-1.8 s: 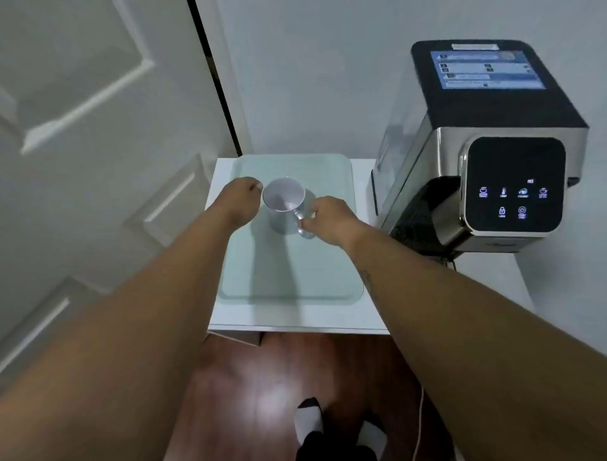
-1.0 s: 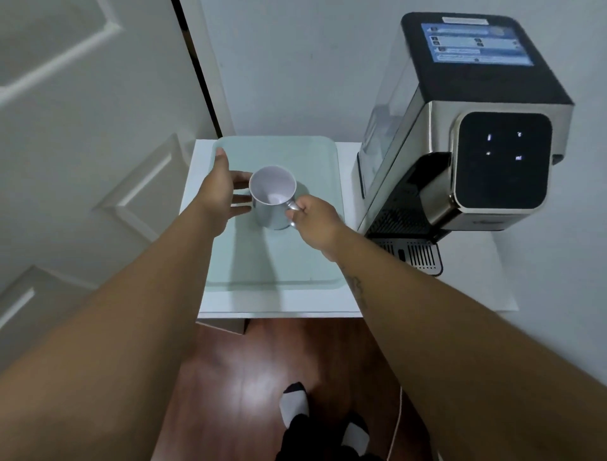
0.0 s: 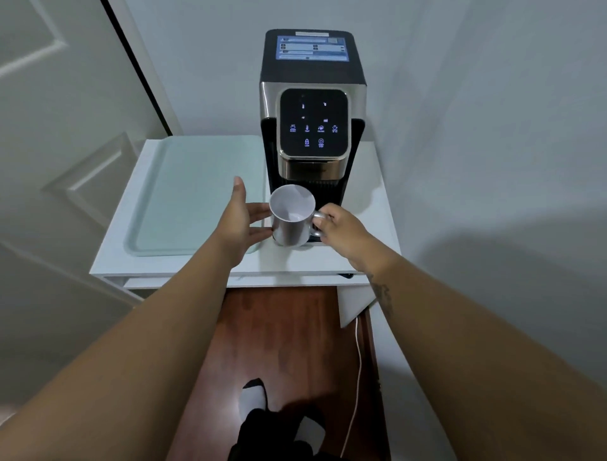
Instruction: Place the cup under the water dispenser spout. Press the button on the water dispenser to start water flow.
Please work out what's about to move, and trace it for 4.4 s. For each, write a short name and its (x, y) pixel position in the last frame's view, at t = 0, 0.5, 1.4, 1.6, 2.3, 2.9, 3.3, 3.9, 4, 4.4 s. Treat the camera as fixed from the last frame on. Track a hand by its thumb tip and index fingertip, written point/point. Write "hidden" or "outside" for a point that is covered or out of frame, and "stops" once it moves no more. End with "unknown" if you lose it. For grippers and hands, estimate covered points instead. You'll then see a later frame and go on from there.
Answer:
white mug with handle: (293, 215) (306, 211) stops
left hand: (240, 176)/(274, 208) (260, 176)/(286, 199) (253, 144)/(255, 156) (257, 112)/(236, 106) (274, 84)/(272, 67) (287, 56)/(282, 57) (284, 65)/(283, 50) (278, 68)/(280, 50) stops
right hand: (315, 218)/(313, 225) (328, 212)/(325, 216) (371, 156)/(364, 159) (364, 105)/(376, 102) (316, 143)/(360, 88) (339, 68)/(346, 63) (342, 66)/(349, 54) (346, 66)/(344, 50) stops

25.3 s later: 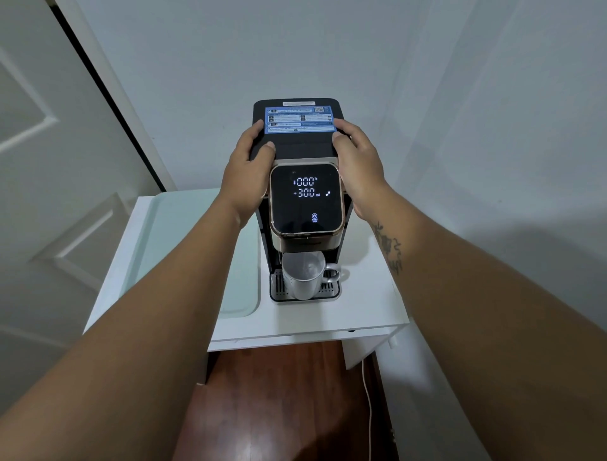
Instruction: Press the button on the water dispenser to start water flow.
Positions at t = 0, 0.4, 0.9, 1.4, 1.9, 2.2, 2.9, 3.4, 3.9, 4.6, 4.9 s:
right hand: (334, 136)/(326, 122) (333, 136)/(325, 121) (336, 137)/(327, 123) (334, 136)/(327, 122) (334, 138)/(326, 123) (335, 137)/(326, 125) (335, 137)/(327, 123) (334, 138)/(333, 122) (336, 137)/(338, 120) (336, 136)/(333, 120) (335, 136)/(333, 120)

